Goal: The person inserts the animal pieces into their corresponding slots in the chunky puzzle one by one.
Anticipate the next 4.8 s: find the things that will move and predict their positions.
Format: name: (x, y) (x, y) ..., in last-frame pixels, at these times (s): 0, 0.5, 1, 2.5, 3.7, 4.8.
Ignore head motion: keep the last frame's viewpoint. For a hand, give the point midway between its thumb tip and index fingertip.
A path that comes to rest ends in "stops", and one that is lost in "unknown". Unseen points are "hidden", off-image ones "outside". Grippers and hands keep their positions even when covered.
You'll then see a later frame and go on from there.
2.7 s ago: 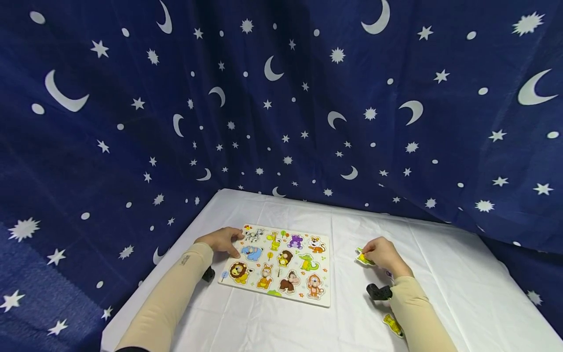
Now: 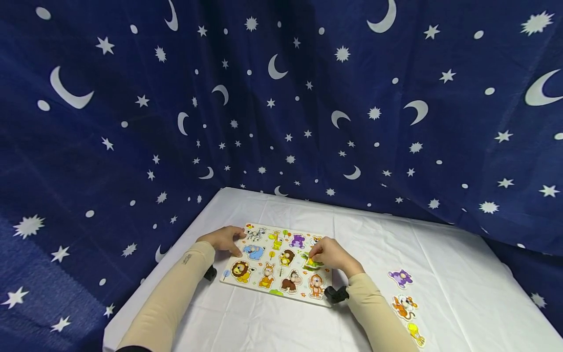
right hand: (318, 262) (314, 263) (315, 265) (346, 252) (398, 265) (409, 280)

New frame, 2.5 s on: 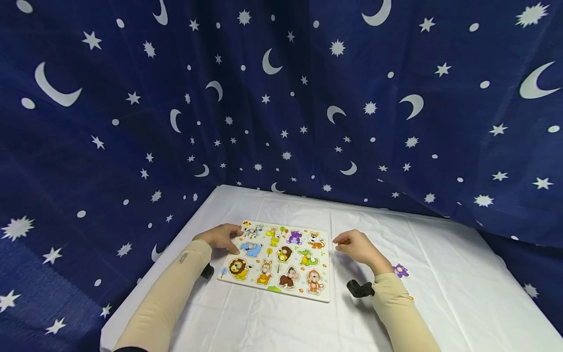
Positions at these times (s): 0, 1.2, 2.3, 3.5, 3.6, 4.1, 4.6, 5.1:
purple hippo puzzle piece: (400, 271) (400, 271) (395, 273) (388, 267) (386, 266) (379, 264) (366, 258) (351, 253)
right hand: (343, 248) (394, 260) (405, 275) (400, 267) (398, 267) (390, 264) (376, 258) (361, 253)

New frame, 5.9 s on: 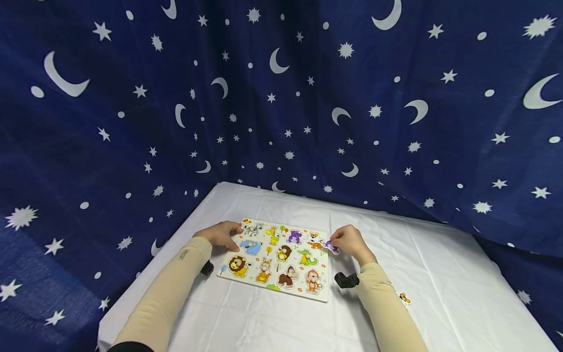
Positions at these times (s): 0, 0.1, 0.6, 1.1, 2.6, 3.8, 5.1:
purple hippo puzzle piece: (332, 245) (329, 245) (318, 240) (309, 237) (293, 238) stops
right hand: (339, 245) (337, 244) (326, 238) (317, 235) (299, 239) (317, 234) (380, 287)

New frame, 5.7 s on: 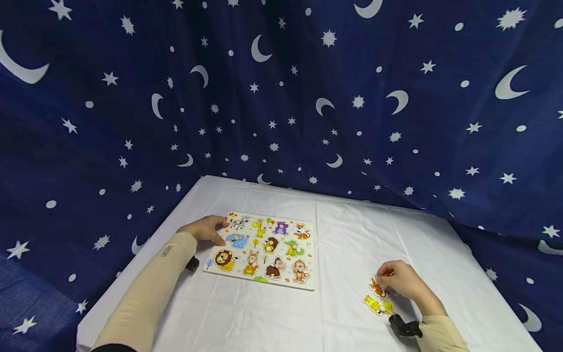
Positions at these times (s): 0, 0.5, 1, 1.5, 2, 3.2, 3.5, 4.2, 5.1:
orange tiger puzzle piece: (378, 287) (378, 287) (379, 288) (378, 287) (376, 287) (357, 269) (353, 267) (339, 258) (322, 246)
right hand: (386, 284) (387, 291) (387, 291) (387, 291) (385, 288) (365, 271) (360, 268) (346, 259) (328, 246)

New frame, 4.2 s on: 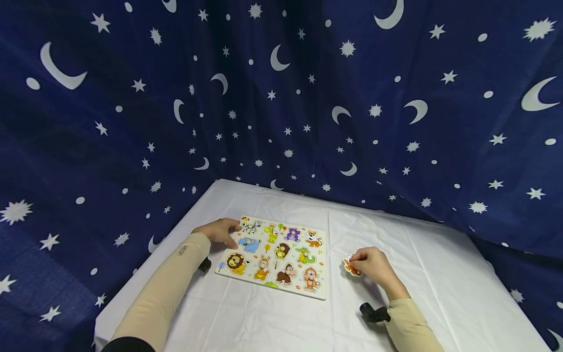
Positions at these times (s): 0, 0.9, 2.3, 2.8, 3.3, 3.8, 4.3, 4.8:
orange tiger puzzle piece: (353, 267) (335, 254) (316, 242) stops
right hand: (359, 268) (341, 254) (322, 241) (318, 241) (317, 241) (317, 242) (318, 241) (326, 238)

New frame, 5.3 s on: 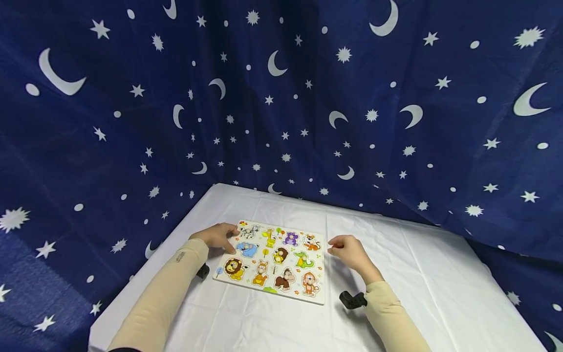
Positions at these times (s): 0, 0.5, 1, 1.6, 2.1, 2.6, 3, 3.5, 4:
yellow giraffe puzzle piece: (401, 329) (401, 329) (401, 329) (389, 326) (388, 326) (387, 330) (383, 325) (373, 316) (365, 301)
right hand: (336, 251) (360, 273) (387, 302) (401, 330) (400, 336) (401, 337) (397, 332) (387, 322) (379, 308)

